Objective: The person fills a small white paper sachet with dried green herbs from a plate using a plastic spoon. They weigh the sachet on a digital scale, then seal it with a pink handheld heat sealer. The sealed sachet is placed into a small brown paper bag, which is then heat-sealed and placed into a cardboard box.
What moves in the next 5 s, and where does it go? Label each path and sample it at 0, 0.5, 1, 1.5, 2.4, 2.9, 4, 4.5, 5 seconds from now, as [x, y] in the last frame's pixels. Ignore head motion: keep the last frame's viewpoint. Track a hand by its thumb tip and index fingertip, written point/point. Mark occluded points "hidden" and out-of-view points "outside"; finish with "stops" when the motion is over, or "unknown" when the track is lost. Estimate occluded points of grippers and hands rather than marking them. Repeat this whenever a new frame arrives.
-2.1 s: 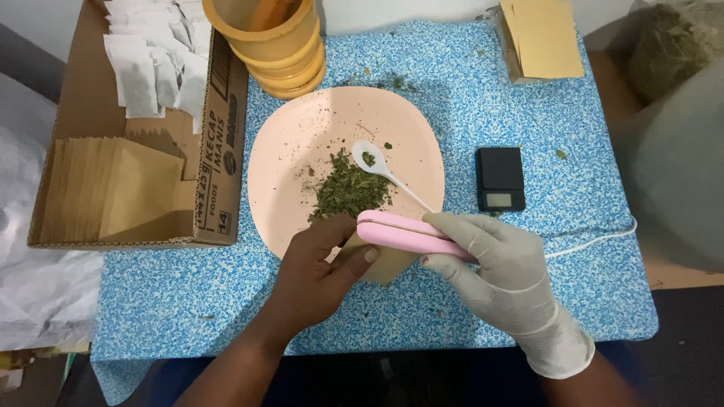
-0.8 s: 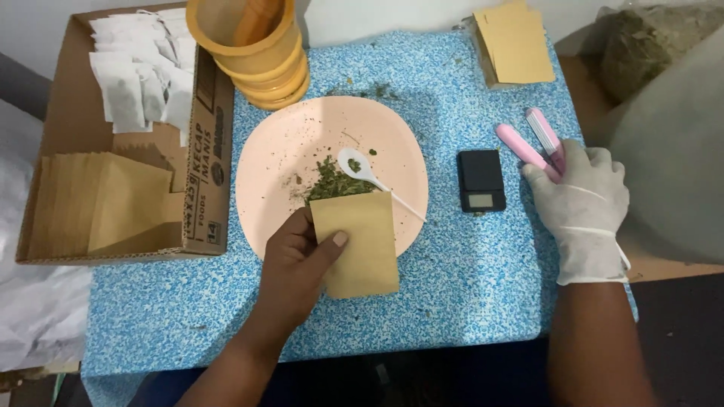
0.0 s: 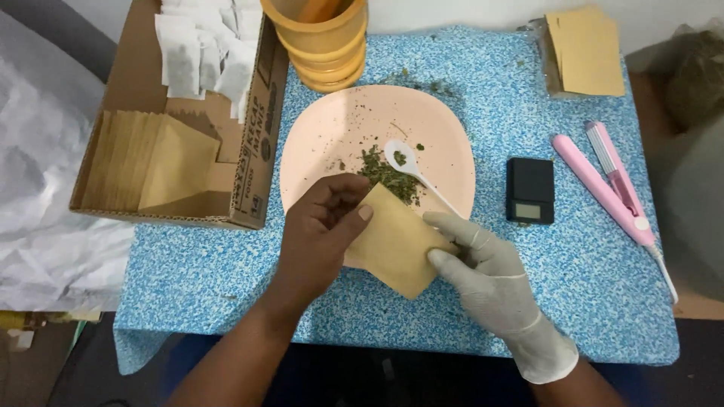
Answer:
small brown paper bag: [399, 242] [378, 224] [103, 129] [135, 161] [189, 145] [208, 153] [183, 161] stops
left hand: [367, 208]/[367, 185] [342, 201]/[350, 185] [86, 158]/[94, 157] [141, 182]/[140, 184] [212, 169]/[201, 110] [207, 191]/[217, 123] [160, 47]/[177, 17] [154, 42]/[165, 32] [125, 26]/[139, 20]
right hand: [432, 257]/[428, 219] [449, 234]/[454, 196] [430, 235]/[424, 201] [425, 237]/[425, 203] [432, 237]/[428, 207] [437, 237]/[438, 208] [465, 238]/[470, 204] unknown

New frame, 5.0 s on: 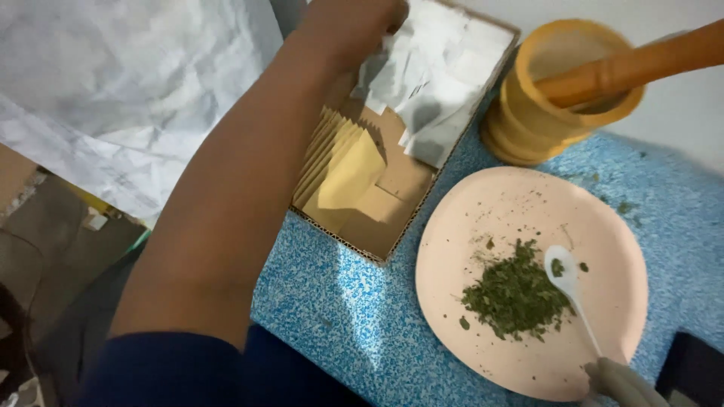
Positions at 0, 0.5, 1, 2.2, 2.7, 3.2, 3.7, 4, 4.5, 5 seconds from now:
white paper sachet: hidden [396, 9] [434, 245] [468, 324] [488, 366] [505, 391] [501, 386] [497, 384] [514, 384] [524, 395]
left hand: [349, 30]/[365, 30] outside [449, 240]/[440, 219] [478, 328]/[476, 316] outside/[517, 382] outside/[520, 386] outside/[514, 370] outside/[520, 376] [531, 391]/[535, 360] outside/[546, 379]

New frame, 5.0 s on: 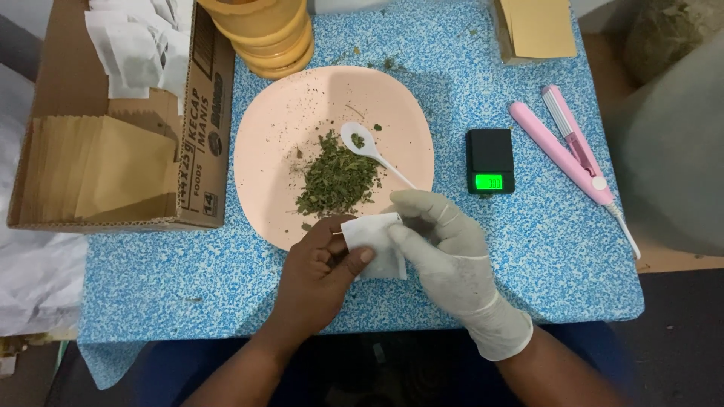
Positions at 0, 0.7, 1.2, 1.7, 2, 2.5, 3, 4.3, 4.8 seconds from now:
pink handheld heat sealer: [569, 149] [569, 149] [569, 149] [569, 149] [569, 149] [568, 146] [566, 134] stops
white paper sachet: [376, 245] [429, 184] [492, 140] stops
left hand: [369, 249]/[365, 221] [350, 241]/[341, 208] [354, 245]/[347, 210] [356, 244]/[352, 212] [356, 244]/[352, 212] [354, 244]/[351, 211] [354, 244]/[352, 212] [358, 246]/[356, 215] [358, 247]/[357, 215]
right hand: [395, 227]/[398, 197] [449, 185]/[458, 148] [507, 135]/[521, 109] [554, 123]/[549, 114] [568, 144]/[591, 121] [549, 148]/[569, 124] [554, 141]/[572, 115] [531, 128]/[520, 102] [519, 130]/[509, 112]

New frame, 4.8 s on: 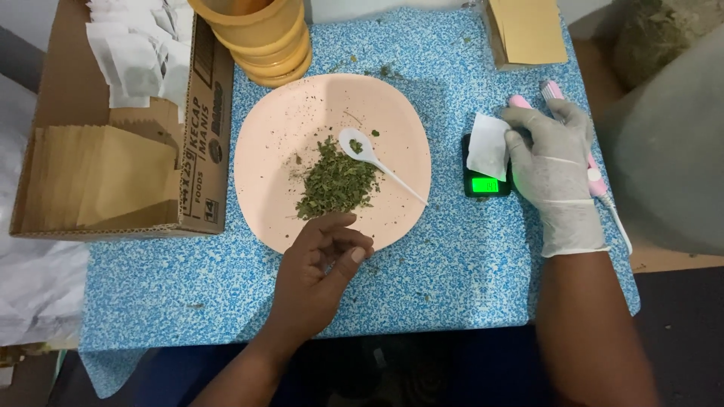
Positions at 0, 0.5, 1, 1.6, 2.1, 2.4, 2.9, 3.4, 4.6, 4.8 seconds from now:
white paper sachet: [489, 146] [487, 118] [337, 211] [322, 207] [301, 199] [299, 198] [295, 203] [300, 205] [325, 199] [330, 197]
white plastic spoon: [376, 162] [376, 162] [376, 162] [376, 162] [386, 154] [374, 154] [373, 175] [373, 180] [377, 199] [378, 199]
left hand: [358, 251]/[355, 220] [341, 241]/[339, 212] [331, 229]/[322, 198] [307, 215]/[303, 202] [275, 202]/[286, 198] [269, 198]/[286, 200] [275, 197]/[285, 188] [282, 202]/[280, 196] [305, 222]/[283, 173] [309, 219]/[300, 194]
right hand: [513, 134]/[503, 117] [525, 128]/[521, 99] [376, 207]/[373, 180] [388, 180]/[397, 169] [411, 168]/[410, 162] [410, 167]/[400, 153] [401, 200]/[389, 179] [404, 203]/[394, 183] [416, 210]/[406, 194] [414, 209]/[402, 194]

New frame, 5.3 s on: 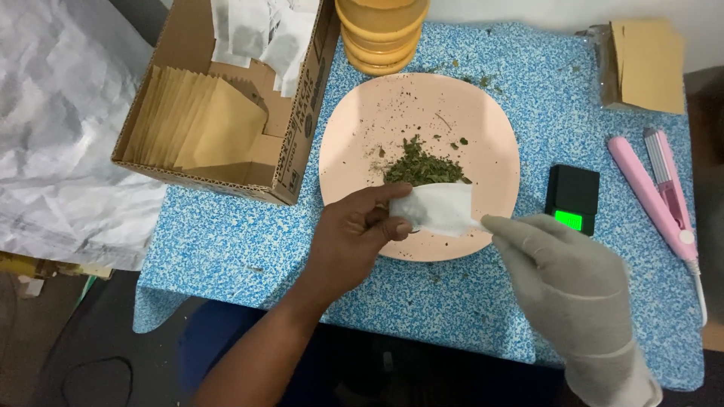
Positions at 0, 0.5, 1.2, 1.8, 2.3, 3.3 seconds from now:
white paper sachet: [431, 209] [433, 217] [431, 222] [421, 213] [409, 192] [409, 198]
white plastic spoon: [469, 222] [473, 227] [472, 229] [466, 223] [484, 208] [470, 174]
left hand: [407, 225]/[407, 187] [404, 227]/[408, 190] [401, 228]/[407, 189] [394, 220]/[397, 183] [381, 206]/[380, 174] [385, 202]/[390, 189]
right hand: [499, 241]/[489, 219] [501, 241]/[491, 222] [498, 243]/[487, 224] [501, 240]/[490, 221] [519, 232]/[511, 208] [449, 231]/[446, 204]

